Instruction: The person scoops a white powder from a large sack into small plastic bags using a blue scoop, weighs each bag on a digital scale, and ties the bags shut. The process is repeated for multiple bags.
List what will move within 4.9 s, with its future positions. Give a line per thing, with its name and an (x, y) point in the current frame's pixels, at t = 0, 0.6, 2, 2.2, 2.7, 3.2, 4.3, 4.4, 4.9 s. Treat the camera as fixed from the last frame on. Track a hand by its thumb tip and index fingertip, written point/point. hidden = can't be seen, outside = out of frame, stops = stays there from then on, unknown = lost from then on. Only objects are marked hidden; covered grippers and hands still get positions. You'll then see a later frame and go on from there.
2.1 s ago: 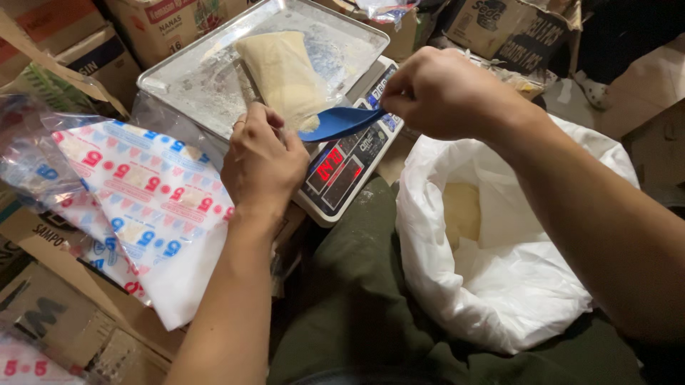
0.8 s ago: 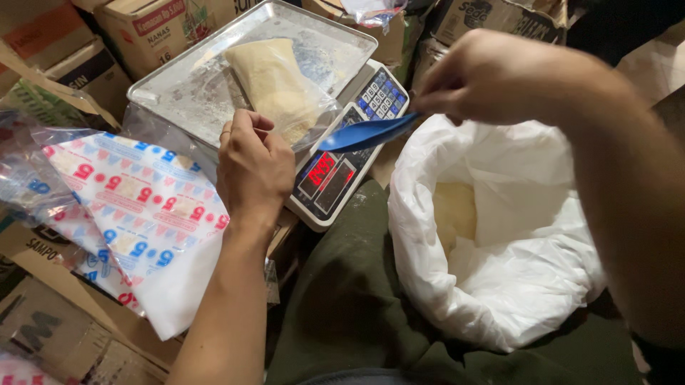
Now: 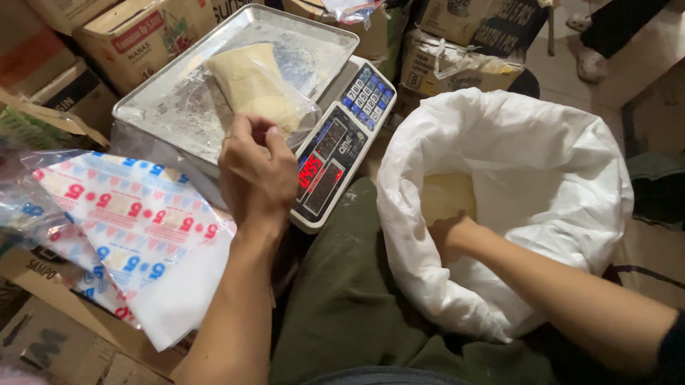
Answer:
blue plastic scoop: hidden hidden (320, 123) (317, 134) (409, 119) (458, 246) hidden hidden hidden
clear plastic bag filled with powder: (257, 90) (266, 96) (250, 101) (246, 100) (251, 102) (264, 103) (242, 97) (240, 96) (229, 75)
left hand: (272, 128)/(270, 129) (299, 146)/(299, 144) (238, 150)/(246, 163) (230, 152)/(238, 167) (242, 153)/(244, 167) (257, 148)/(258, 160) (234, 128)/(226, 134) (228, 123)/(222, 133) outside/(205, 42)
right hand: (438, 264)/(429, 248) (453, 273)/(444, 270) (366, 100)/(371, 110) (360, 101)/(365, 103) (491, 110)/(476, 115) (493, 238)/(491, 236) (287, 120)/(302, 144) (285, 116)/(302, 139) (263, 16)/(274, 38)

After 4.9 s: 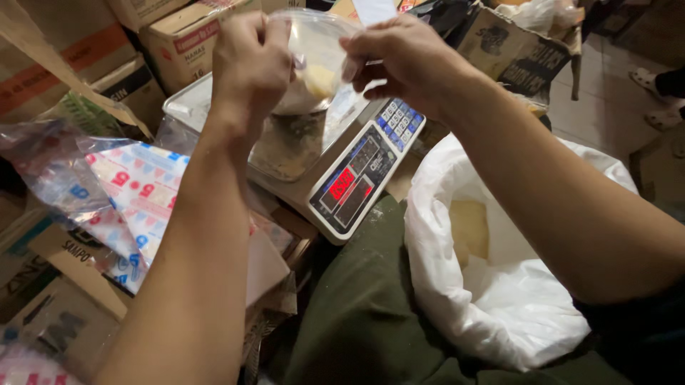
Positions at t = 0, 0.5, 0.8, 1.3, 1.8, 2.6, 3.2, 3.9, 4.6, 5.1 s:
clear plastic bag filled with powder: (305, 86) (412, 125) (410, 170) (413, 194) (405, 198) (388, 222) (411, 238) (395, 223) (400, 225) (553, 158)
left hand: (282, 15)/(289, 55) outside/(376, 12) (401, 91)/(394, 91) (418, 115)/(404, 114) (433, 197)/(418, 153) (421, 146)/(404, 165) (432, 183)/(424, 180) (424, 157)/(421, 185) (425, 212)/(427, 192) (495, 92)/(495, 96)
right hand: (346, 38)/(351, 57) outside (491, 100)/(490, 120) (420, 172)/(416, 126) (418, 148)/(406, 135) (425, 141)/(413, 169) (468, 157)/(456, 202) (491, 85)/(478, 79) (466, 192)/(445, 194) (462, 136)/(455, 132)

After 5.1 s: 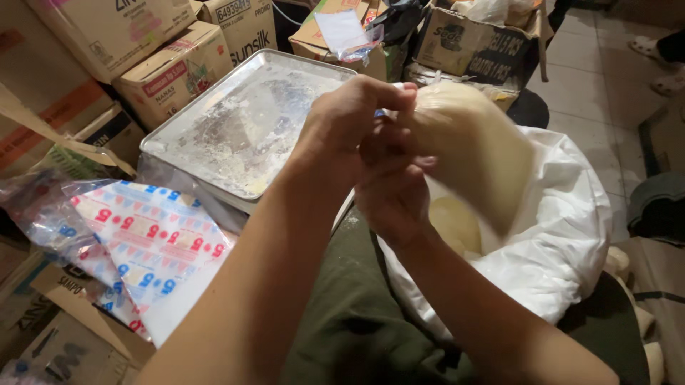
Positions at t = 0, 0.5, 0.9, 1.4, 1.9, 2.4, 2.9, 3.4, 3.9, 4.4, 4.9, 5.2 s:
clear plastic bag filled with powder: (473, 150) (343, 204) (358, 233) (372, 228) (364, 227) (372, 226) (375, 225) (369, 224) (370, 221) (373, 218) (377, 220) (374, 210)
left hand: (403, 95)/(409, 97) (349, 143)/(355, 139) (361, 171)/(360, 158) (348, 173)/(351, 170) (348, 171)/(323, 160) (348, 166)/(317, 148) (376, 169)/(368, 159) (356, 152)/(353, 156) (376, 160)/(371, 137) (373, 170)/(380, 167) (373, 178)/(383, 180) (360, 156)/(373, 161)
right hand: (391, 138)/(380, 136) (371, 162)/(370, 165) (366, 154)/(357, 166) (356, 172)/(352, 167) (361, 179)/(363, 172) (363, 173)/(360, 176) (381, 174)/(371, 163) (368, 181)/(374, 168) (373, 168)/(375, 178) (385, 136)/(381, 161) (390, 130)/(390, 155) (419, 179)/(413, 159)

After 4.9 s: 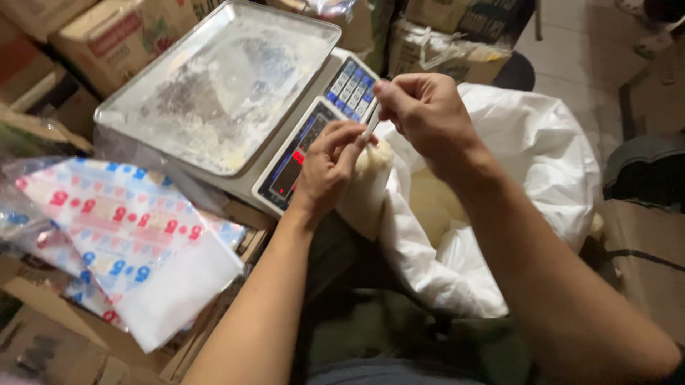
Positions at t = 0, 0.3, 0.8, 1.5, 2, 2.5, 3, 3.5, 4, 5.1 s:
clear plastic bag filled with powder: (366, 188) (363, 176) (575, 159) (653, 228) (625, 204) (598, 220) (603, 218) hidden hidden hidden
left hand: (361, 141)/(372, 143) (346, 116)/(360, 122) (617, 31)/(638, 42) (675, 220)/(644, 208) (665, 217)/(639, 208) (656, 197)/(652, 199) (615, 193)/(610, 195) (440, 187)/(442, 183) (188, 233)/(187, 207) (77, 271)/(65, 272)
right hand: (380, 84)/(380, 114) (413, 141)/(405, 118) (630, 182)/(526, 165) (665, 235)/(637, 221) (588, 211)/(570, 210) (598, 208)/(576, 204) (611, 211)/(595, 209) (664, 211)/(654, 213) (422, 167)/(414, 148) (108, 271)/(100, 253)

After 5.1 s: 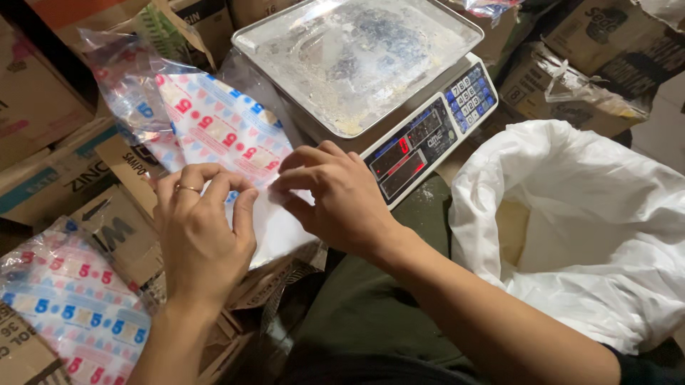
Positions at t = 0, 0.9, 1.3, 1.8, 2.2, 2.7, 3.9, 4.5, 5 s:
empty clear plastic bag: (268, 209) (339, 226) (419, 222) (441, 214) (468, 214) (478, 202) (486, 204) (499, 222) (523, 215)
left hand: (253, 195)/(242, 192) (328, 209)/(327, 231) (439, 231)/(424, 226) (489, 215)/(469, 222) (509, 242)/(487, 245) (530, 240)/(499, 241) (532, 233)/(492, 207) (491, 212)/(489, 212) (493, 201)/(500, 200)
right hand: (279, 205)/(276, 187) (357, 247)/(378, 249) (452, 224)/(430, 225) (541, 212)/(515, 209) (524, 224)/(494, 228) (533, 228)/(507, 233) (544, 227)/(506, 226) (563, 228)/(537, 226) (576, 234)/(568, 229)

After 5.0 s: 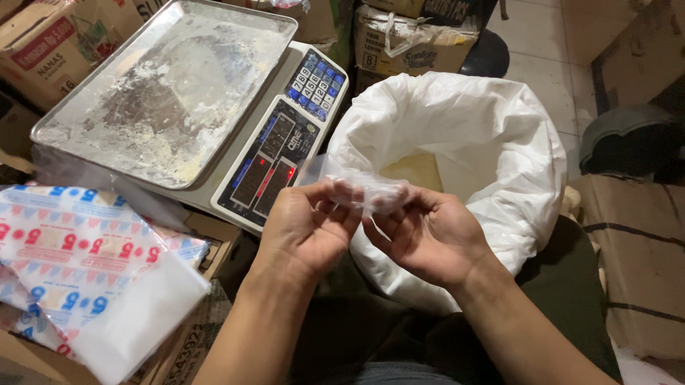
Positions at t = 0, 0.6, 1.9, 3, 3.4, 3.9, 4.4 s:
empty clear plastic bag: (359, 189) (376, 188) (350, 141) (324, 151) (332, 159) (335, 161) (343, 131)
left hand: (332, 187)/(337, 184) (391, 200)/(351, 165) (346, 152)/(348, 115) (382, 165)/(338, 127) (386, 191)/(336, 129) (362, 186)/(336, 131) (359, 166)/(344, 102)
right hand: (407, 187)/(393, 188) (433, 177)/(428, 171) (433, 151)/(433, 141) (429, 190)/(459, 193) (439, 196)/(477, 168) (445, 193)/(473, 163) (378, 225)/(393, 188)

